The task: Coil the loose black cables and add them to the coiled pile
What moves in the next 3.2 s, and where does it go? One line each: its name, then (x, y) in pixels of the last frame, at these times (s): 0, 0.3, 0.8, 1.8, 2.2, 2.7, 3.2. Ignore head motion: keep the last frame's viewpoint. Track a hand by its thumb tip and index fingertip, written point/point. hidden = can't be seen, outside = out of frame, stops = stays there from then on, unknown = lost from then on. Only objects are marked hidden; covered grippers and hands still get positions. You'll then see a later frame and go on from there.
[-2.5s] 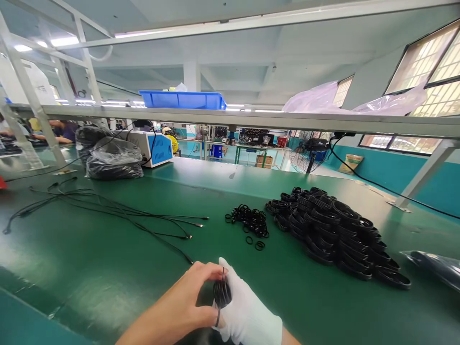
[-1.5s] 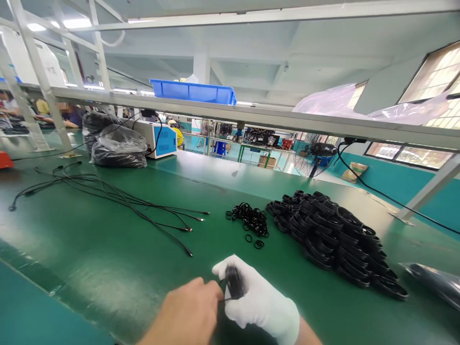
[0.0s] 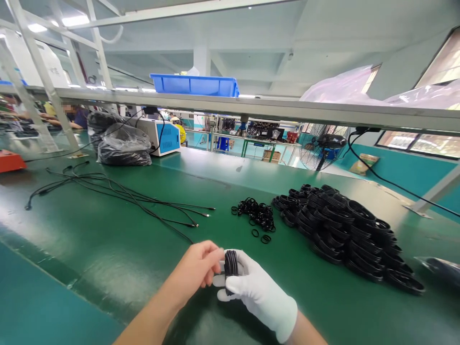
left hand: (227, 249)/(224, 260) (225, 259)/(224, 264) (214, 269)/(228, 264) (213, 264)/(226, 260) (214, 260)/(219, 257) (222, 278)/(219, 286) (215, 263)/(221, 259)
right hand: (224, 283)/(221, 258) (227, 287)/(219, 264) (222, 310)/(213, 270) (221, 291)/(214, 269) (224, 285)/(223, 261) (219, 295)/(218, 271) (218, 298)/(218, 267)

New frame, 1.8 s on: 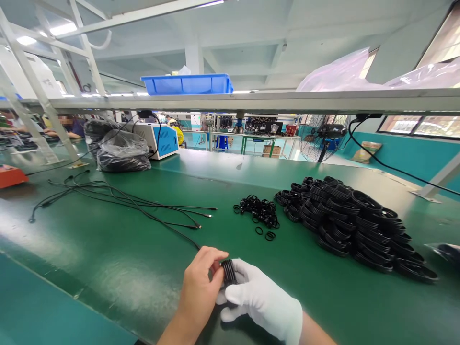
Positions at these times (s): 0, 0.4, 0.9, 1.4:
left hand: (217, 267)/(230, 262) (218, 263)/(222, 259) (226, 282)/(223, 290) (218, 266)/(225, 261)
right hand: (225, 296)/(218, 272) (229, 289)/(226, 263) (224, 300)/(222, 274) (223, 303)/(221, 270)

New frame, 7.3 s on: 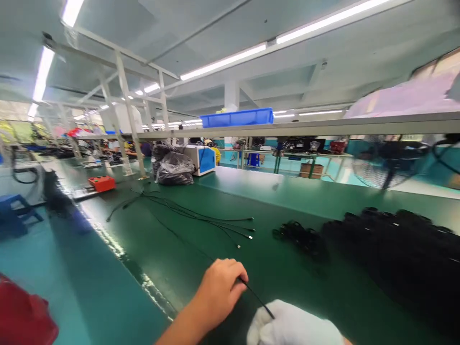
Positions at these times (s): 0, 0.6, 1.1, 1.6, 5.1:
black cable: (216, 263) (228, 277) (238, 263) (231, 252) (311, 307)
left hand: (244, 294)/(253, 296) (306, 312)/(315, 324) (295, 309)/(308, 324) (293, 310)/(302, 324) (281, 326)/(282, 341)
right hand: (260, 332)/(253, 334) (277, 314)/(268, 322) outside (280, 332)/outside (310, 295)/(288, 283)

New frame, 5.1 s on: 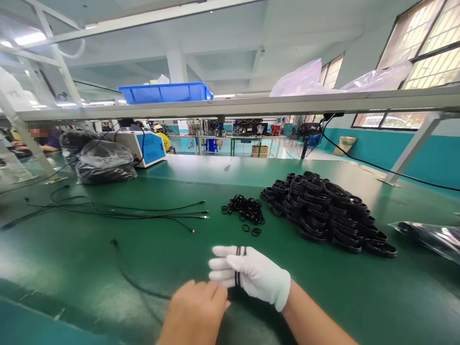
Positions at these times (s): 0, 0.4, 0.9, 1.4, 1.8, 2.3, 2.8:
black cable: (238, 268) (236, 283) (235, 269) (227, 297) (230, 275) (221, 316) (223, 311)
left hand: (216, 295)/(217, 307) (225, 267)/(225, 274) (211, 299)/(220, 308) (210, 280)/(216, 292) (203, 313)/(216, 314) (211, 297)/(208, 291) (211, 290)/(212, 292)
right hand: (233, 260)/(220, 256) (237, 300)/(207, 292) (226, 260)/(218, 252) (226, 303)/(206, 299) (221, 261)/(214, 252) (209, 315)/(193, 324) (216, 305)/(199, 326)

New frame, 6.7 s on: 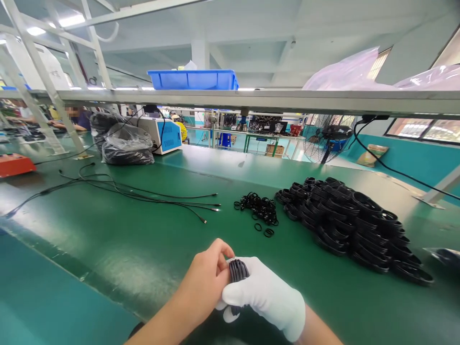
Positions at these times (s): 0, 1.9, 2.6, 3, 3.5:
black cable: (238, 279) (235, 269) (228, 283) stops
right hand: (225, 299)/(221, 295) (223, 276)/(216, 276) (218, 320)/(219, 313) (218, 297)/(209, 294) (218, 310)/(217, 308)

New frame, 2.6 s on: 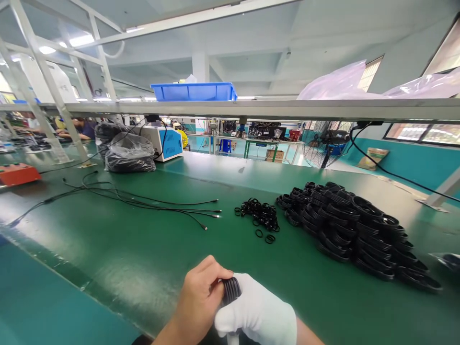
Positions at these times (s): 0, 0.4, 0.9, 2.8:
black cable: (230, 291) (233, 295) (232, 294) (241, 276)
left hand: (216, 279)/(232, 282) (222, 275)/(236, 271) (226, 278)/(238, 269) (222, 287)/(224, 286)
right hand: (220, 329)/(220, 322) (219, 305)/(211, 302) (220, 319)/(218, 317) (236, 285)/(241, 276)

